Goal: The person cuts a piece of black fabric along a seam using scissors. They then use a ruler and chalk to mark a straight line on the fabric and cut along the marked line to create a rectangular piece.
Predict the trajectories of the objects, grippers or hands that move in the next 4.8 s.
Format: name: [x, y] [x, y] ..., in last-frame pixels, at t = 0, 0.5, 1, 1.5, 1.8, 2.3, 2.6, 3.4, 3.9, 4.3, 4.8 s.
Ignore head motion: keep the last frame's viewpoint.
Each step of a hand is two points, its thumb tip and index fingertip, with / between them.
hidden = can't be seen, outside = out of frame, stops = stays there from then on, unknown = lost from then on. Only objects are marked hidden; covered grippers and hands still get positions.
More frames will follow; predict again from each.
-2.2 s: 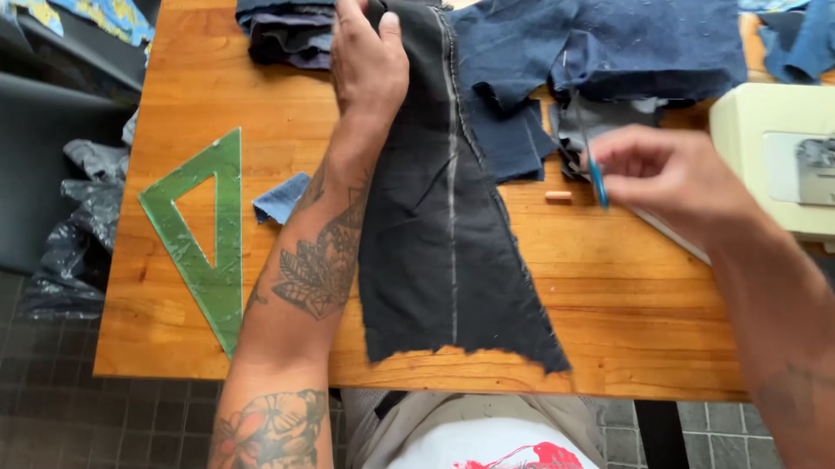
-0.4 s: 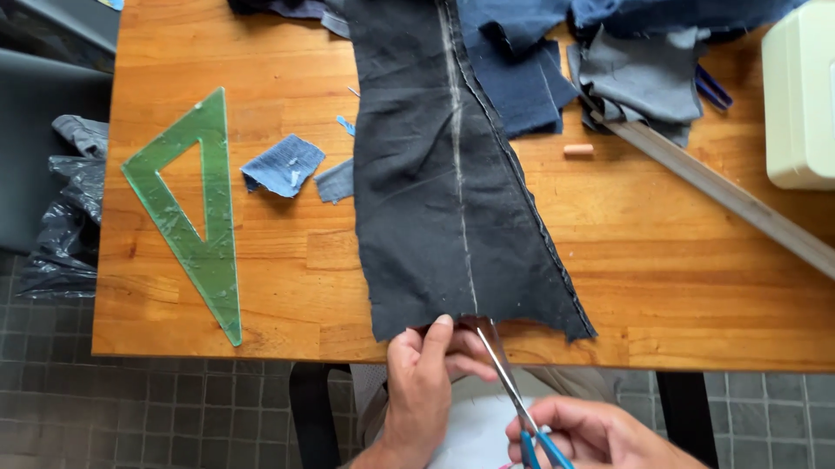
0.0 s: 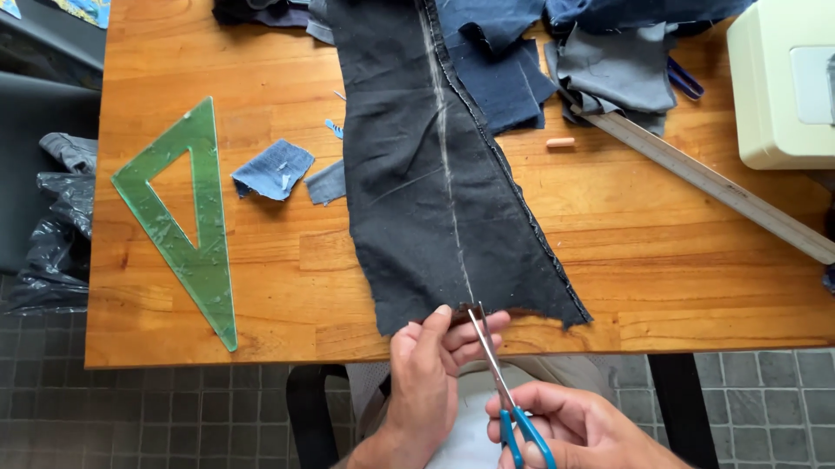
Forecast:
blue-handled scissors: [504, 393] [514, 396] [499, 379] [494, 361] [499, 354] [499, 342] [496, 332] [493, 314] [488, 298] [487, 285] [486, 276]
left hand: [448, 309]/[468, 334] [469, 299]/[483, 327] [471, 307]/[467, 349] [474, 311]/[466, 365] [480, 318]/[487, 382] [480, 327]/[491, 394] [475, 333]/[468, 363] [476, 353]/[461, 372] [479, 364]/[504, 367] [480, 373]/[500, 343] [478, 387]/[501, 345]
right hand: [529, 452]/[490, 411] [533, 457]/[497, 415] [508, 423]/[480, 398] [509, 403]/[476, 378] [506, 400]/[480, 374] [507, 385]/[479, 361] [505, 374]/[482, 357] [500, 350]/[478, 325] [498, 335]/[474, 312] [494, 321]/[473, 300] [494, 310]/[473, 293]

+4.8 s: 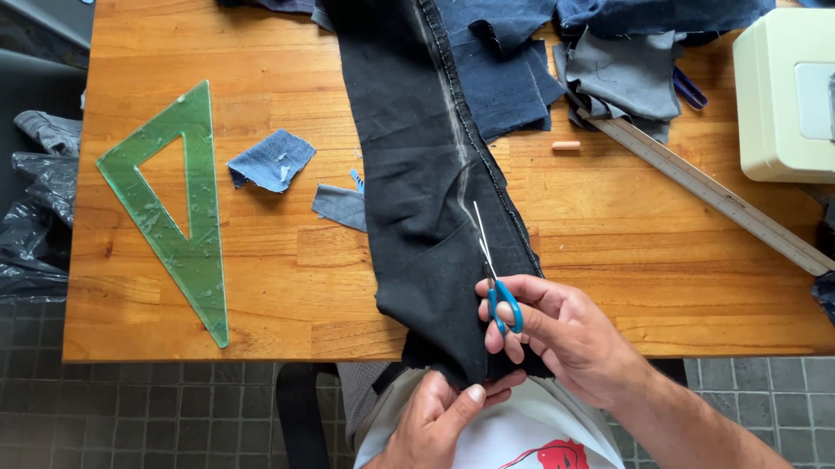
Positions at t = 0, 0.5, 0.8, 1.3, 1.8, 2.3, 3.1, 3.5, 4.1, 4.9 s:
black fabric piece: [428, 185] [427, 191] [426, 194] [424, 200] [428, 211] [433, 221] [441, 228] [443, 232] [446, 234] [444, 243]
blue-handled scissors: [493, 276] [492, 268] [491, 261] [487, 250] [485, 248] [488, 250] [497, 238] [500, 229] [501, 207] [493, 195]
left hand: [484, 388]/[504, 345] [477, 398]/[497, 353] [475, 401]/[500, 365] [472, 406]/[501, 382] [477, 427]/[511, 409] [474, 458]/[517, 436] outside/[519, 442] [475, 467]/[518, 440] outside/[521, 447] outside
right hand: [502, 311]/[478, 293] [499, 306]/[477, 283] [501, 298]/[477, 276] [496, 286]/[474, 265] [490, 280]/[470, 263] [494, 280]/[471, 263] [501, 272]/[480, 252] [505, 262]/[484, 244] [506, 234]/[486, 224] [496, 221]/[482, 210]

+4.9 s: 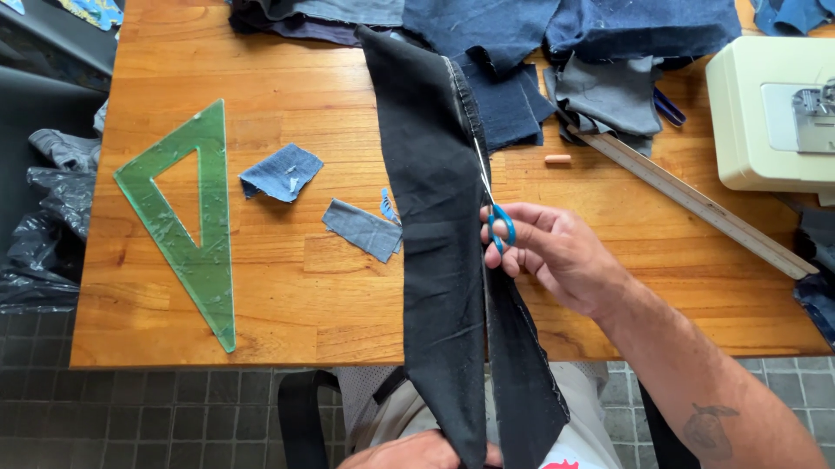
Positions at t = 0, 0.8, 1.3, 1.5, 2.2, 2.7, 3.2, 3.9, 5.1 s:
black fabric piece: [446, 250] [447, 253] [448, 236] [447, 233] [449, 228] [443, 222] [433, 221] stops
blue-handled scissors: [493, 203] [503, 210] [496, 211] [496, 211] [499, 212] [499, 209] [494, 204] [485, 206] [483, 186]
left hand: outside [413, 394]/[381, 402] [494, 227]/[472, 233] [490, 241]/[473, 247] [486, 255]/[474, 269] [477, 262]/[490, 245] [469, 256]/[478, 246] [462, 255]/[476, 238] [462, 264]/[478, 249]
right hand: [496, 227]/[482, 218] [510, 233]/[489, 225] [500, 232]/[483, 223] [501, 236]/[482, 226] [507, 239]/[493, 228] [508, 238]/[489, 224] [505, 230]/[488, 223] [493, 237]/[475, 219] [485, 209]/[476, 202]

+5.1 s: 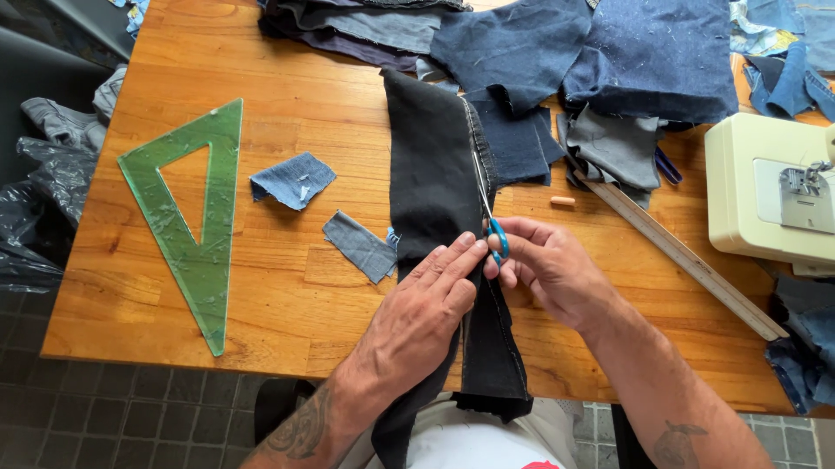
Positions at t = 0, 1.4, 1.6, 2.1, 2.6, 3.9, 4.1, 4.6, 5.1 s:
black fabric piece: [437, 245] [454, 277] [463, 278] [459, 281] [454, 288] [447, 295] stops
blue-handled scissors: [491, 218] [519, 257] [523, 263] [524, 263] [520, 286] [496, 284] stops
left hand: [465, 293]/[481, 279] [477, 157]/[442, 137] [485, 147]/[468, 164] [495, 153]/[470, 161] [442, 185]/[416, 186] [488, 245]/[475, 226] [490, 247]/[476, 229] [493, 253]/[478, 241] [493, 254]/[482, 243]
right hand: [491, 241]/[481, 232] [534, 299]/[508, 267] [545, 309]/[513, 275] [541, 304]/[512, 272] [528, 323]/[502, 291] [503, 317]/[480, 291] [499, 322]/[479, 295] [498, 314]/[482, 290] [501, 315]/[485, 290]

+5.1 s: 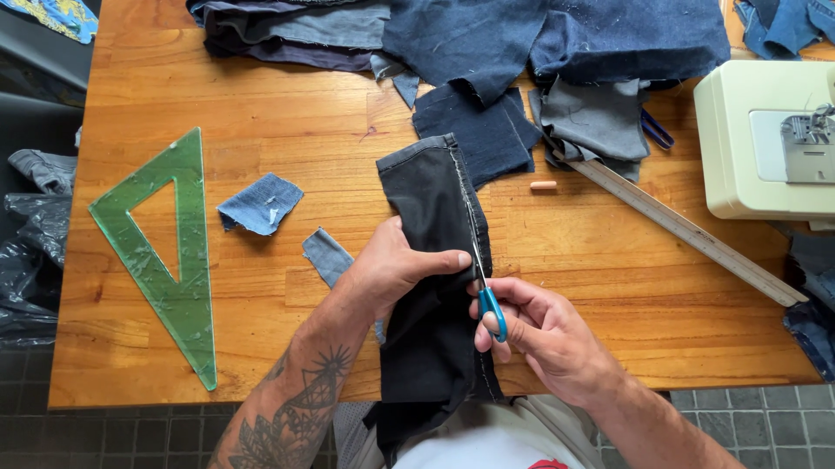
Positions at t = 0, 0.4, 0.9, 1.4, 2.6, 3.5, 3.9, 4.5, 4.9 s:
blue-handled scissors: [484, 284] [483, 277] [482, 276] [485, 268] [488, 274] [489, 267] [492, 261] [500, 261] [499, 262]
left hand: [471, 259]/[460, 247] [463, 236]/[457, 241] [465, 240]/[456, 245] [466, 244]/[457, 245] [471, 228]/[462, 224] [473, 233]/[460, 227] [474, 241]/[462, 234] [486, 260]/[476, 231] [486, 203]/[467, 201]
right hand: [488, 320]/[472, 293] [488, 310]/[467, 288] [486, 310]/[470, 288] [491, 302]/[474, 279] [497, 311]/[474, 284] [493, 302]/[476, 276] [500, 294]/[481, 269] [504, 295]/[487, 262] [503, 300]/[487, 262]

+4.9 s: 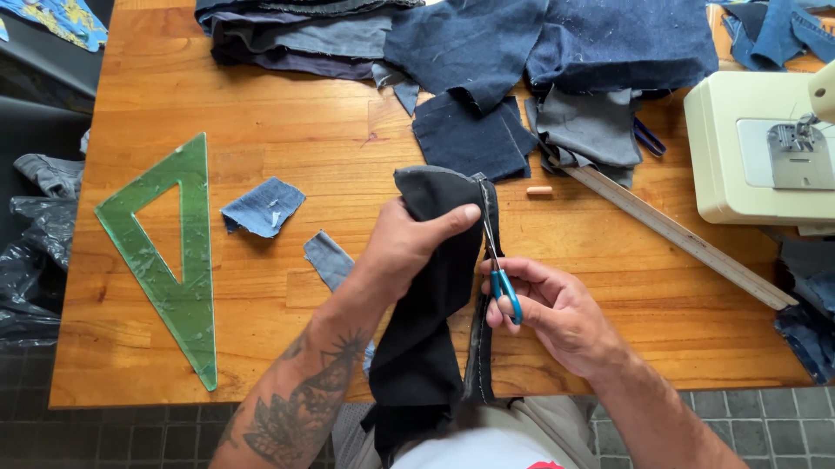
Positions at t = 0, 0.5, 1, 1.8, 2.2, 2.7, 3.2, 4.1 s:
left hand: [484, 208]/[465, 206] [477, 222]/[457, 211] [476, 222]/[455, 205] [477, 233]/[464, 215] [482, 250]/[469, 234] [472, 209]/[456, 221] [477, 214]/[462, 226] [477, 229]/[466, 235]

